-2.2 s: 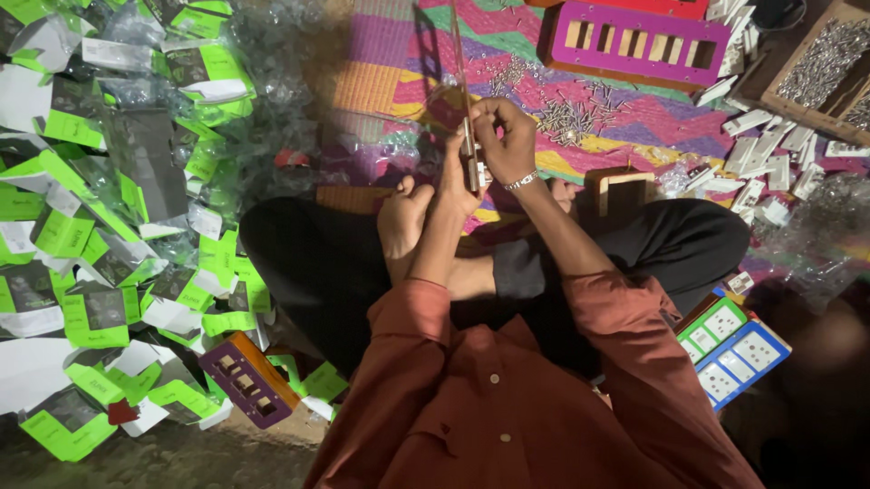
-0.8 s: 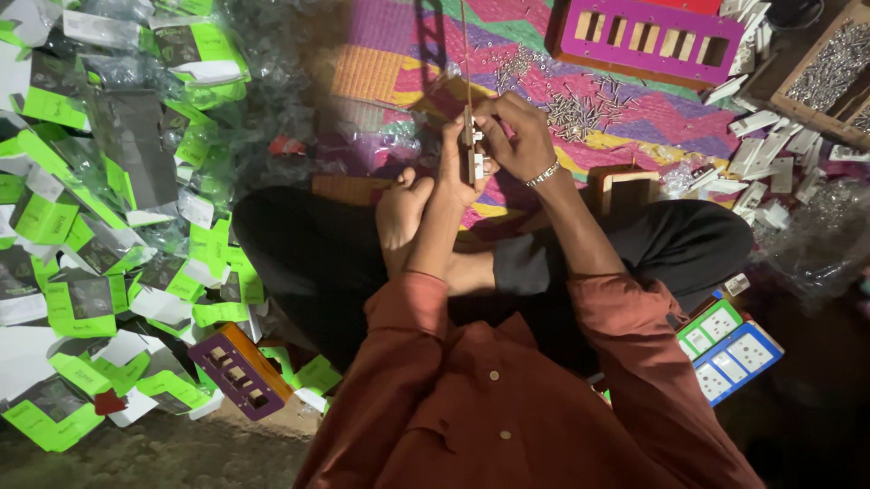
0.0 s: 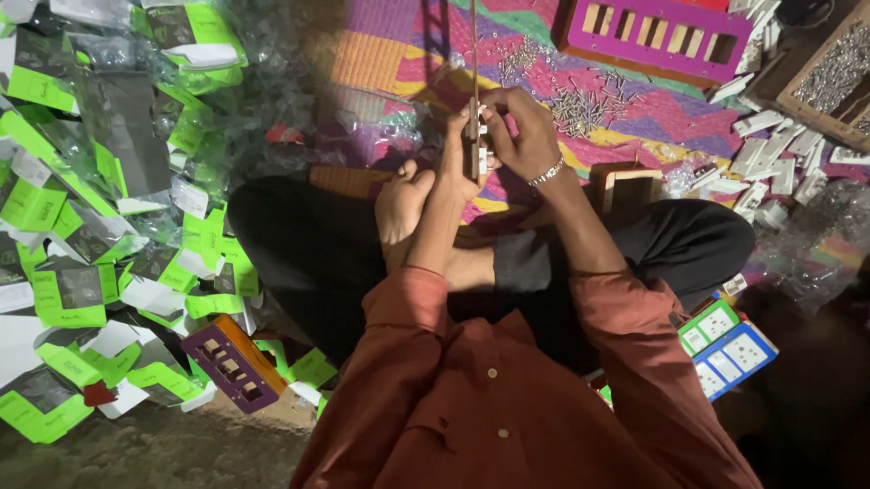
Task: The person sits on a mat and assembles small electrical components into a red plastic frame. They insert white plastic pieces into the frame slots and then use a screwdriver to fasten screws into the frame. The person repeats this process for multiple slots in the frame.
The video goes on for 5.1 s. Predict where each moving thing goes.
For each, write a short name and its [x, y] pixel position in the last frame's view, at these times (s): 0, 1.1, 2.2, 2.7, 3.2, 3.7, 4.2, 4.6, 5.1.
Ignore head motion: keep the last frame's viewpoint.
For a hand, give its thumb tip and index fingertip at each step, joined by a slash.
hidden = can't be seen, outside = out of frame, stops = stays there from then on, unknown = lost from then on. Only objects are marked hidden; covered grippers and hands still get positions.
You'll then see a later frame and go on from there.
left hand: [465, 101]/[487, 109] [470, 100]/[492, 105] [458, 129]/[461, 115] [453, 130]/[455, 115] [458, 127]/[458, 111] [466, 131]/[471, 121] stops
right hand: [488, 111]/[487, 104] [494, 117]/[490, 103] [464, 128]/[470, 109] [465, 120]/[469, 111] [473, 124]/[473, 111] [479, 132]/[478, 115] [479, 138]/[475, 117] [482, 140]/[477, 117] [486, 141]/[472, 120]

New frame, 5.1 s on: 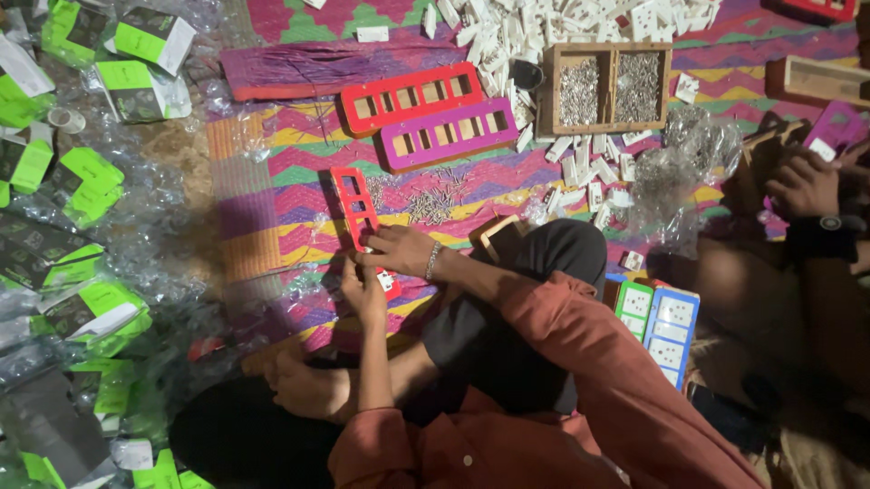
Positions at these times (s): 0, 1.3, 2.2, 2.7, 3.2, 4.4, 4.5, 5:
red plastic frame with white inserts: [364, 228] [371, 226] [370, 223] [376, 218] [375, 211] [369, 222] [370, 220] [362, 223]
right hand: [380, 260]/[359, 251] [388, 252]/[388, 237] [388, 260]/[376, 244] [391, 255]/[375, 247] [388, 243]/[390, 233] [377, 253]/[376, 243] [377, 251]/[378, 242] [366, 253]/[365, 241]

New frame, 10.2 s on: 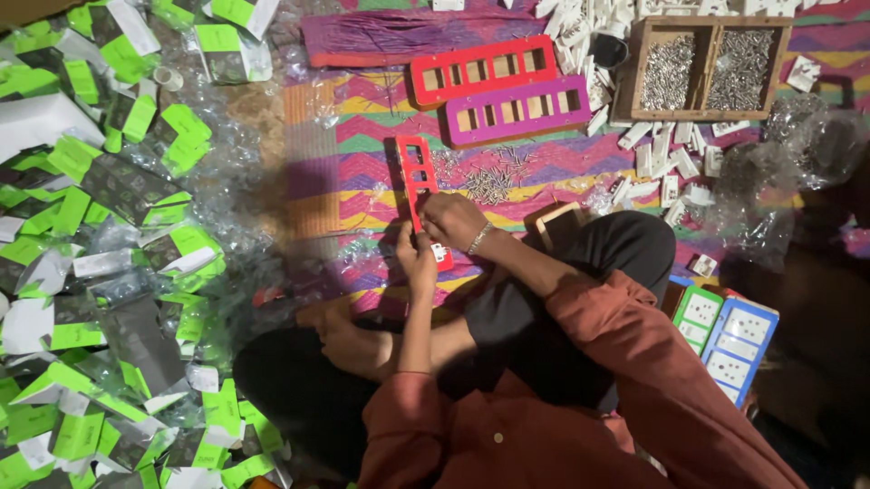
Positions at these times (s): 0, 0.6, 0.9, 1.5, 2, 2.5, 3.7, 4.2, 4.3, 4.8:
red plastic frame with white inserts: [421, 198] [422, 196] [420, 199] [386, 192] [411, 186] [418, 188] [404, 204] stops
left hand: [421, 230]/[423, 218] [421, 228]/[422, 216] [421, 229]/[423, 219] [404, 230]/[400, 219] [437, 232]/[425, 212] [450, 227]/[432, 211] [438, 217]/[432, 219] [430, 206]/[429, 206] [431, 210]/[430, 212] [452, 218]/[446, 211]
right hand: [425, 227]/[427, 216] [425, 224]/[426, 214] [428, 225]/[426, 218] [434, 205]/[433, 210] [436, 210]/[434, 217] [441, 203]/[441, 210] [448, 210]/[435, 198] [440, 192]/[441, 198] [430, 209]/[435, 216] [450, 189]/[454, 188]

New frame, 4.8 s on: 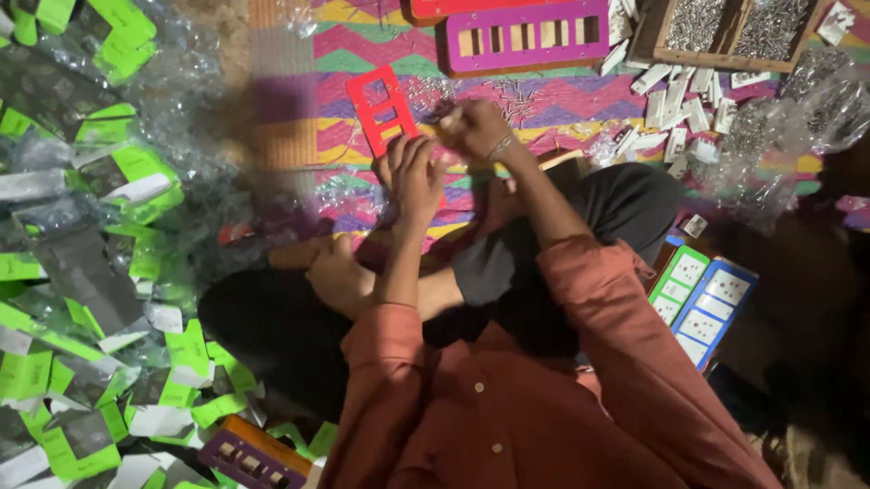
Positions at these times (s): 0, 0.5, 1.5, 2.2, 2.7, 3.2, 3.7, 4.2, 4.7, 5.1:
red plastic frame with white inserts: [390, 133] [356, 158] [360, 165] stops
bunch of small silver screws: [508, 101] [479, 125] hidden hidden hidden [484, 125] [432, 155] [412, 181] stops
left hand: [441, 156]/[435, 149] [419, 172]/[406, 164] [448, 171]/[442, 164] [423, 126]/[451, 119] [436, 115]/[456, 107] [445, 92]/[459, 80] [406, 122]/[429, 109] [407, 145]/[437, 129] [409, 143]/[437, 120] [411, 141]/[436, 118]
right hand: [441, 124]/[444, 123] [488, 166]/[478, 89] [450, 156]/[448, 141] [434, 115]/[442, 118] [433, 122]/[449, 124] [488, 99]/[461, 107] [515, 70]/[520, 62] [475, 136]/[489, 82] [467, 121]/[466, 111] [470, 118]/[471, 110]

